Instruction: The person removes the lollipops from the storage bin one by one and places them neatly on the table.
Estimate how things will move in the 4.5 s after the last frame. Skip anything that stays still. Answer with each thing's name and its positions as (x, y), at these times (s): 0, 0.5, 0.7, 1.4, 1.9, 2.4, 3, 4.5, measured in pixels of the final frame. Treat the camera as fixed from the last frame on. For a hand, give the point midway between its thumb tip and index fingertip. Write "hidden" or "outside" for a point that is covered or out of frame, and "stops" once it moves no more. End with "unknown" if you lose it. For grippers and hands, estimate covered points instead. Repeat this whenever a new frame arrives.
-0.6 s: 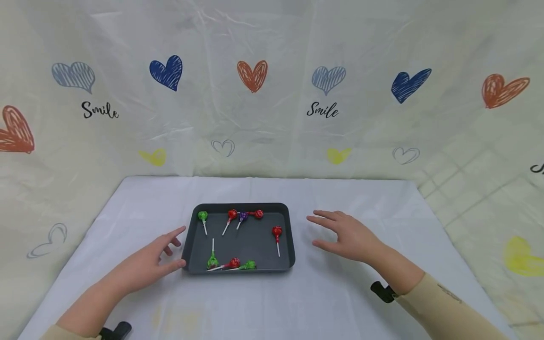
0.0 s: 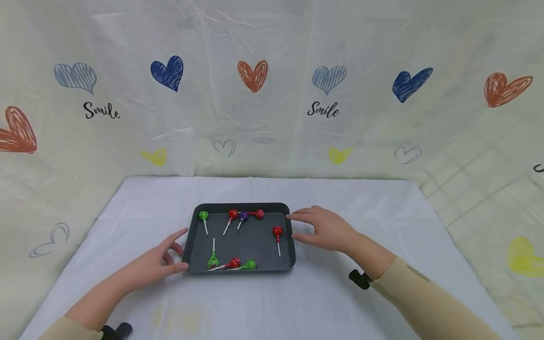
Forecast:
red lollipop: (278, 235) (278, 235) (278, 235) (277, 236) (278, 235) (279, 223) (309, 220) (310, 239)
right hand: (298, 229) (287, 228) (285, 228) (283, 233) (283, 234) (287, 221) (317, 217) (316, 226)

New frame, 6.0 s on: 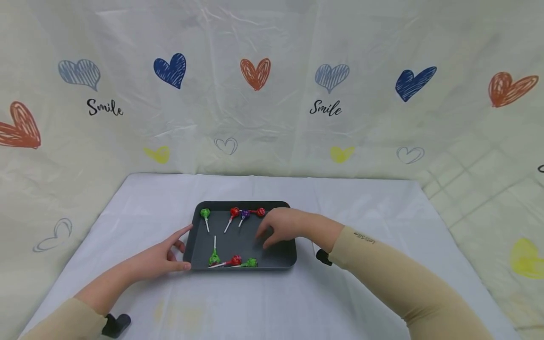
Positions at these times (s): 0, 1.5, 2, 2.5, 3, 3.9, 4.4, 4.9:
green lollipop: (249, 263) (250, 254) (264, 243) (308, 237) (335, 245) stops
right hand: (268, 247) (260, 256) (275, 245) (318, 239) (346, 246) stops

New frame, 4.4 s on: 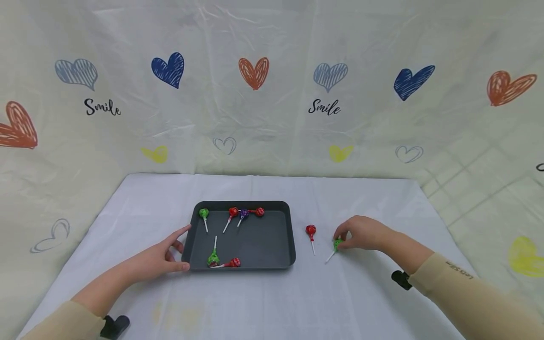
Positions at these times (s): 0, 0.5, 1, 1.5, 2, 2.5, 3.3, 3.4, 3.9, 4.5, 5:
green lollipop: (336, 246) (336, 246) (324, 235) stops
red lollipop: (257, 212) (257, 212) (257, 212) (257, 212) (257, 212) (257, 212) (257, 212) (256, 212) (255, 212) (268, 217) (267, 226)
right hand: (344, 248) (341, 245) (329, 233) (325, 230) (322, 222) (298, 217) (270, 213) (269, 213) (266, 214) (279, 219) (278, 225)

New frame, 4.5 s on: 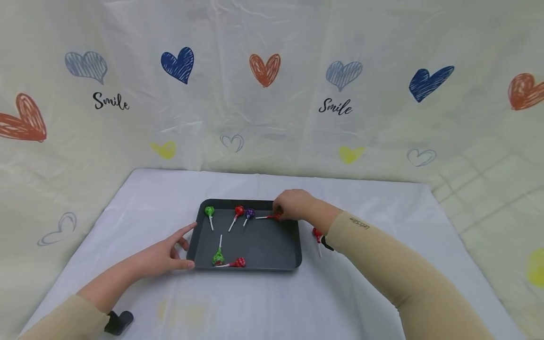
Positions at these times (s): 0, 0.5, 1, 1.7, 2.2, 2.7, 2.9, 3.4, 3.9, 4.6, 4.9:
red lollipop: (275, 217) (274, 227) (274, 230) (275, 232) (276, 231) (281, 221) (288, 218) (328, 225) (345, 234) (339, 234) (340, 233)
right hand: (286, 220) (284, 225) (282, 229) (281, 231) (280, 229) (285, 218) (294, 215) (334, 223) (349, 231) (343, 231) (345, 227)

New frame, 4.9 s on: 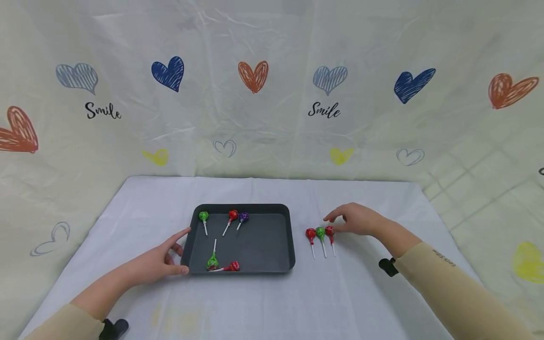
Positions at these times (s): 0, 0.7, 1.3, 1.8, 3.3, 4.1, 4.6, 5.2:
red lollipop: (231, 267) (231, 267) (231, 267) (231, 267) (233, 260) (258, 246) (263, 249) (263, 248)
right hand: (336, 227) (320, 223) (288, 229) (260, 239) (244, 259) (266, 242) (265, 238) (271, 244)

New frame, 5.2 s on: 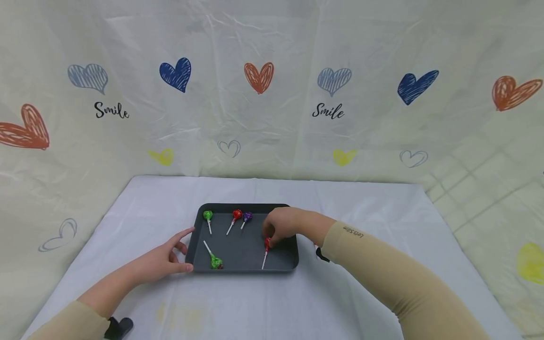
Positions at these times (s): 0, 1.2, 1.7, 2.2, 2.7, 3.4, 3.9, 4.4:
red lollipop: (267, 246) (283, 223) (324, 225) (348, 230) (343, 234) (343, 235) (343, 235) hidden
right hand: (275, 244) (291, 221) (331, 223) (354, 229) (349, 231) (347, 224) (321, 217) (284, 214)

